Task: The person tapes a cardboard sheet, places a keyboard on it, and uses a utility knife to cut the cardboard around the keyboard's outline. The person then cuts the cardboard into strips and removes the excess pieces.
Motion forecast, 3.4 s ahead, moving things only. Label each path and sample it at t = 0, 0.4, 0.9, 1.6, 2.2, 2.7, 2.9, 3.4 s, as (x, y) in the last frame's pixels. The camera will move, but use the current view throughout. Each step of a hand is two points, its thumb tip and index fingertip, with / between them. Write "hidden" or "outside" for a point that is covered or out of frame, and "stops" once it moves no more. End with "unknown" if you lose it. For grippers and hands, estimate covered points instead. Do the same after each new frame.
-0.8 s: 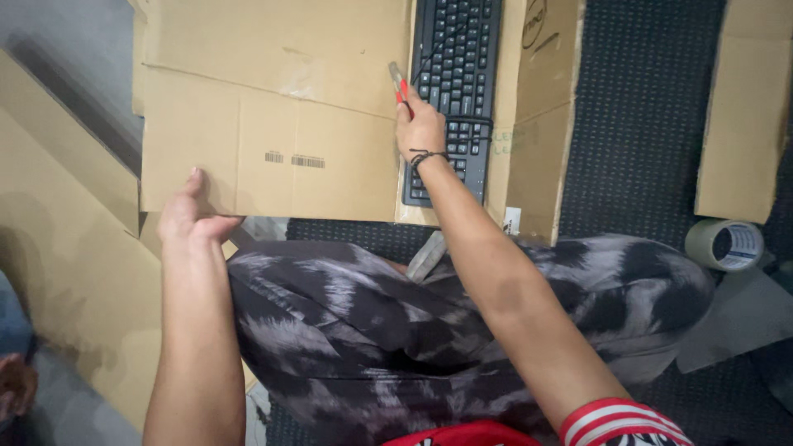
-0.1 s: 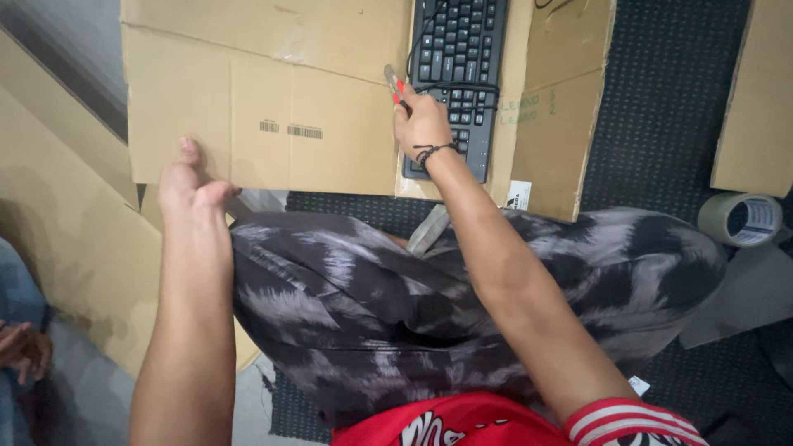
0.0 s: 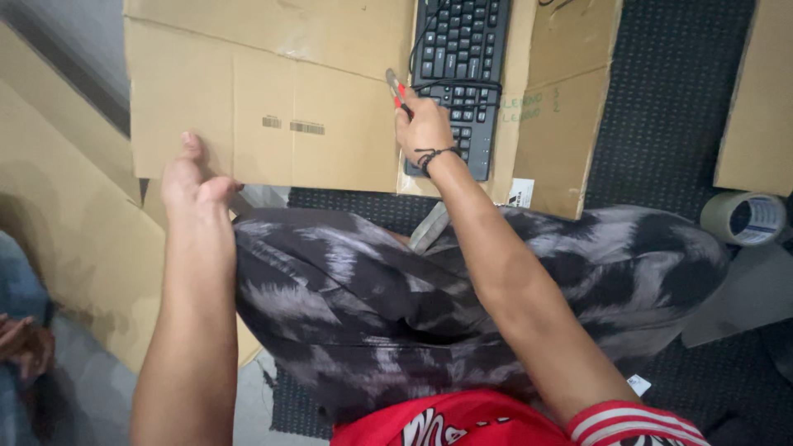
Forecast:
red utility knife: (398, 92) (397, 117) (391, 147) (385, 202) (437, 73) (432, 4) stops
large creased cardboard sheet with barcodes: (356, 81) (357, 90) (354, 98) (352, 101) (365, 84) stops
left hand: (188, 133)/(198, 131) (186, 133)/(189, 123) (185, 133)/(191, 123) (179, 128)/(190, 119) (193, 140)/(174, 117) (209, 153)/(172, 130) (207, 153)/(172, 130) (203, 153)/(160, 123)
right hand: (400, 112)/(402, 96) (398, 136)/(399, 119) (393, 171)/(395, 148) (388, 225)/(391, 196) (438, 98)/(442, 76) (429, 14)/outside (430, 18)/outside (428, 11)/outside

